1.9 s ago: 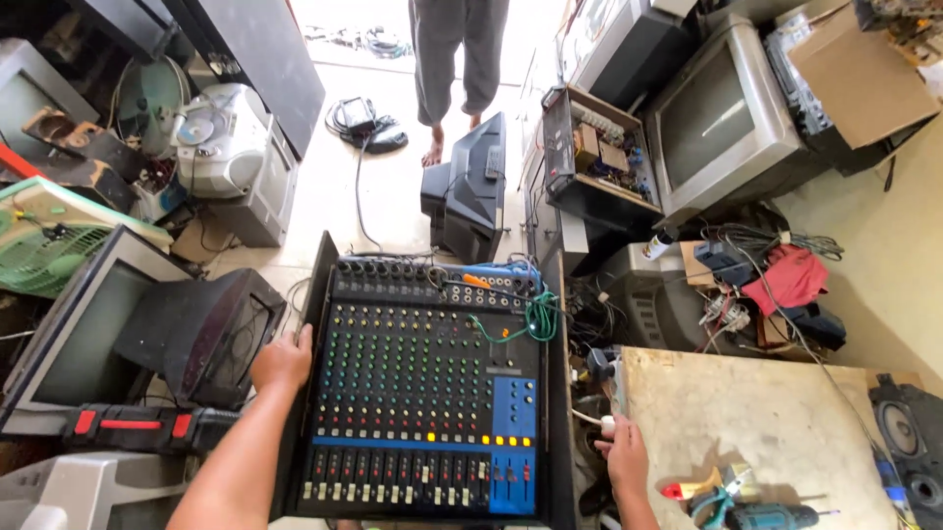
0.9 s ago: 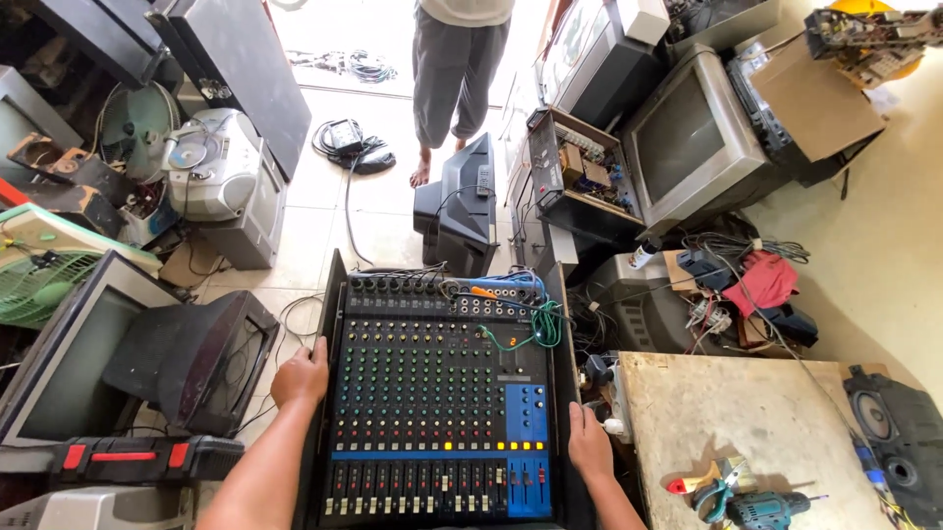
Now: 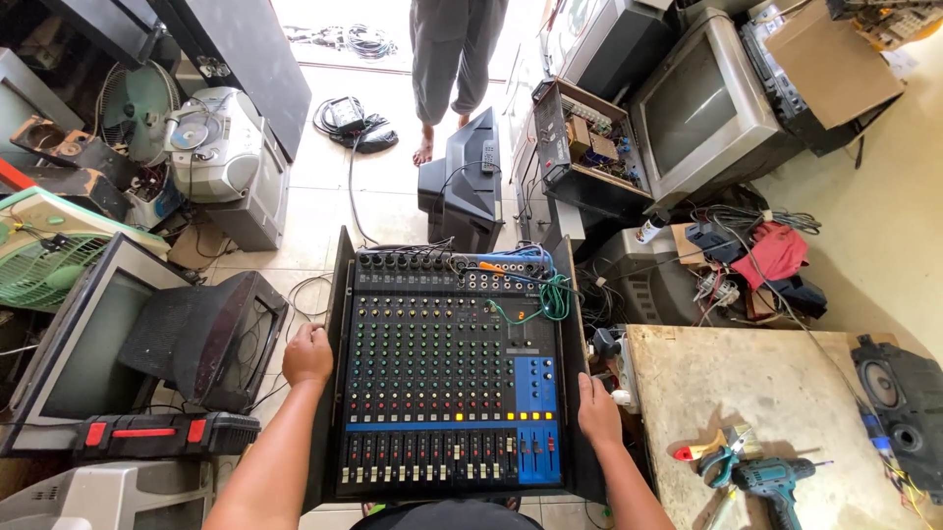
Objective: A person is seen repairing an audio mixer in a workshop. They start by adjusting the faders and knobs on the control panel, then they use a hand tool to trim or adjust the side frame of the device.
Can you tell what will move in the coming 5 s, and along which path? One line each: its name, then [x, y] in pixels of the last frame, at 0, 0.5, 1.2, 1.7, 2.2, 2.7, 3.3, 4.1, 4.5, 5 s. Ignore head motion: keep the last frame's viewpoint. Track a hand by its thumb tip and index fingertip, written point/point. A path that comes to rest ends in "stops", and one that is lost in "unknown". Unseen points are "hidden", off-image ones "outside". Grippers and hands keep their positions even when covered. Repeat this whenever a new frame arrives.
black and blue audio mixer in case: [451, 371] [453, 355] [454, 352] [455, 359] [453, 362] [455, 365] [454, 352] [455, 361] stops
left hand: [314, 332]/[323, 330] [317, 335]/[312, 344] [316, 333]/[315, 348] [319, 326]/[319, 347] [316, 329]/[322, 346] [321, 327]/[330, 340] [323, 326]/[325, 350] stops
right hand: [583, 376]/[580, 379] [589, 377]/[593, 371] [591, 352]/[590, 363] [586, 355]/[586, 364] [494, 435]/[494, 424] [465, 465]/[462, 444] [462, 466]/[462, 453] stops

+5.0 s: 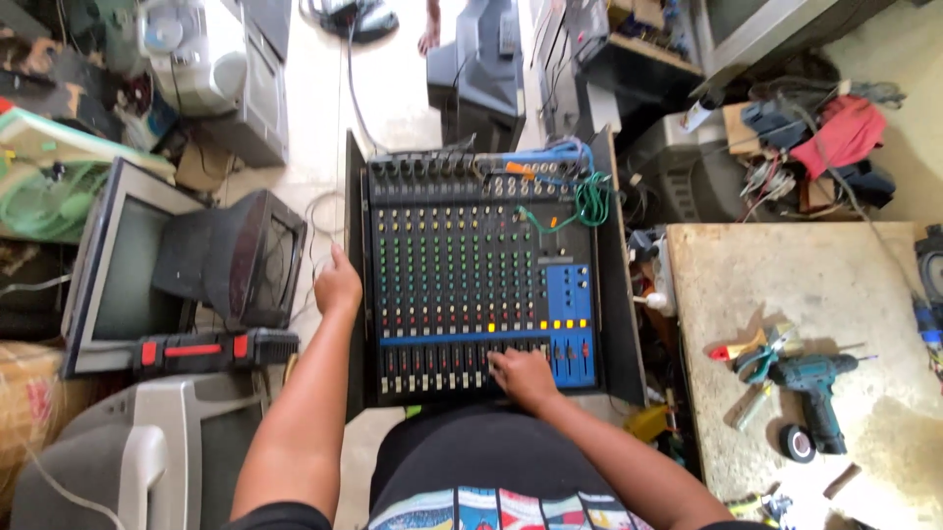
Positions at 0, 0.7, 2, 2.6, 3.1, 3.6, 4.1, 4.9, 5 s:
left hand: [337, 244]/[341, 269] [335, 245]/[350, 268] [335, 246]/[347, 263] [337, 247]/[346, 264] [336, 244]/[346, 265] [335, 245]/[342, 266] [335, 250]/[342, 268] [363, 260]/[346, 252] [365, 260]/[347, 252]
right hand: [492, 373]/[491, 360] [493, 368]/[490, 354] [493, 369]/[490, 354] [492, 371]/[489, 359] [491, 369]/[488, 354] [492, 366]/[493, 361] [492, 368]/[490, 362] [493, 408]/[499, 369] [492, 407]/[499, 371]

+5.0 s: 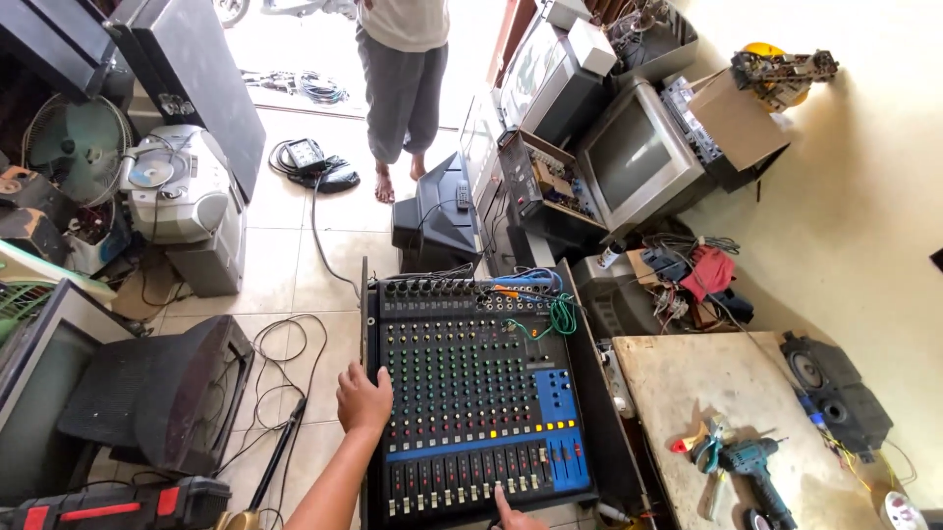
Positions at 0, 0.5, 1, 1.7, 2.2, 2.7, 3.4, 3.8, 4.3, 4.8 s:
right hand: [493, 528]/[495, 486] [496, 512]/[496, 487] [493, 520]/[495, 489] [500, 509]/[497, 482] [501, 502]/[495, 474] [504, 502]/[494, 474] [503, 510]/[497, 483] [501, 513]/[496, 485] stops

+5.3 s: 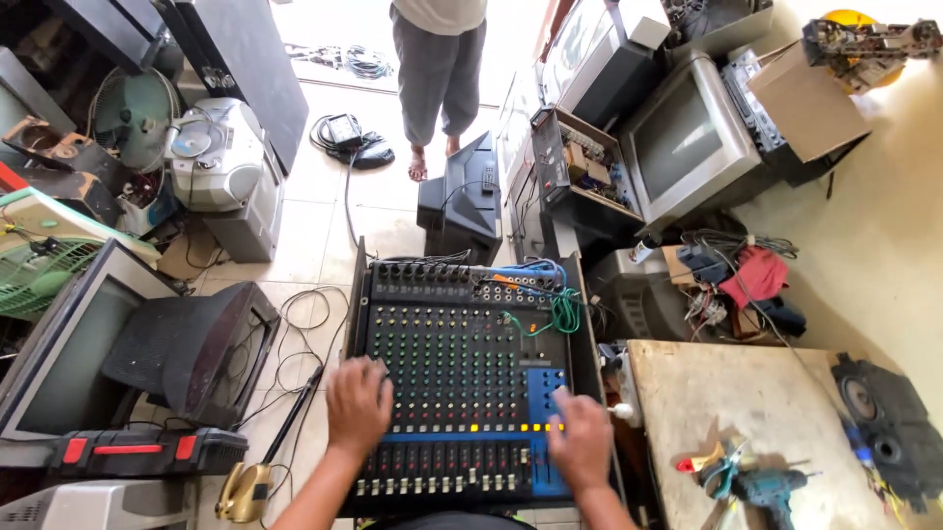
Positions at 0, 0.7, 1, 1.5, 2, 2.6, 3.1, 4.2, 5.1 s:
black and blue audio mixer in case: [463, 377] [467, 371] [470, 370] [474, 354] [475, 368] stops
left hand: [389, 385]/[382, 369] [449, 478]/[446, 453] [466, 487]/[471, 452] [474, 480]/[474, 458] [478, 480]/[475, 456] [479, 484]/[474, 458] stops
right hand: [550, 425]/[555, 397] [605, 392]/[609, 381] [603, 390]/[609, 379] [602, 389]/[607, 379] [601, 390]/[605, 380] [601, 393]/[606, 382] [601, 392]/[600, 382] [594, 392]/[602, 380] [593, 393]/[600, 381]

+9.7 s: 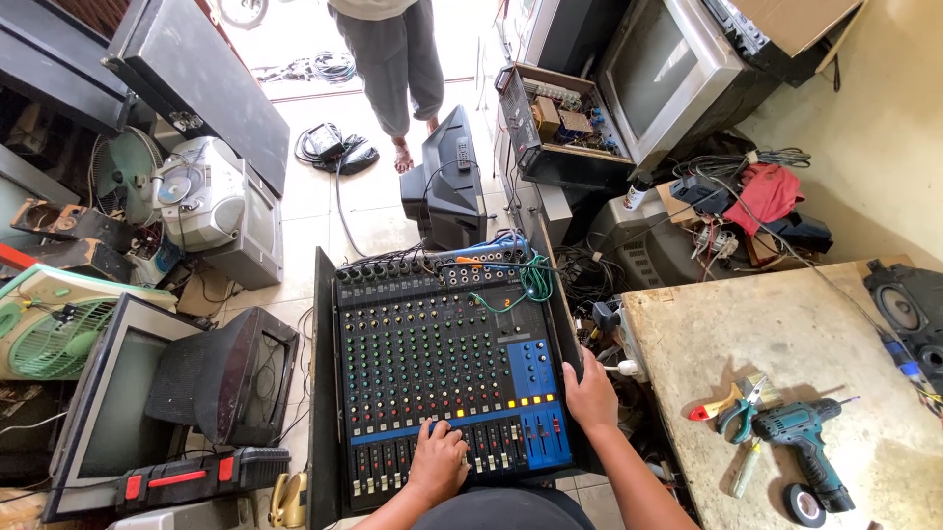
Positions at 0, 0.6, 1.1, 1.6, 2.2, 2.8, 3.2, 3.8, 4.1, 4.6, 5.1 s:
left hand: [469, 466]/[464, 449] [469, 467]/[465, 448] [470, 466]/[464, 447] [467, 466]/[466, 450] [471, 473]/[465, 453] [400, 377]/[387, 369] [325, 348]/[311, 379] [352, 379]/[339, 374] [472, 458]/[463, 441] [468, 466]/[465, 443] [466, 466]/[462, 446]
right hand: [567, 365]/[581, 347] [566, 364]/[581, 347] [557, 313]/[568, 301] [564, 311]/[565, 309] [565, 313]/[567, 309] [562, 315]/[562, 318] [561, 311]/[564, 308] stops

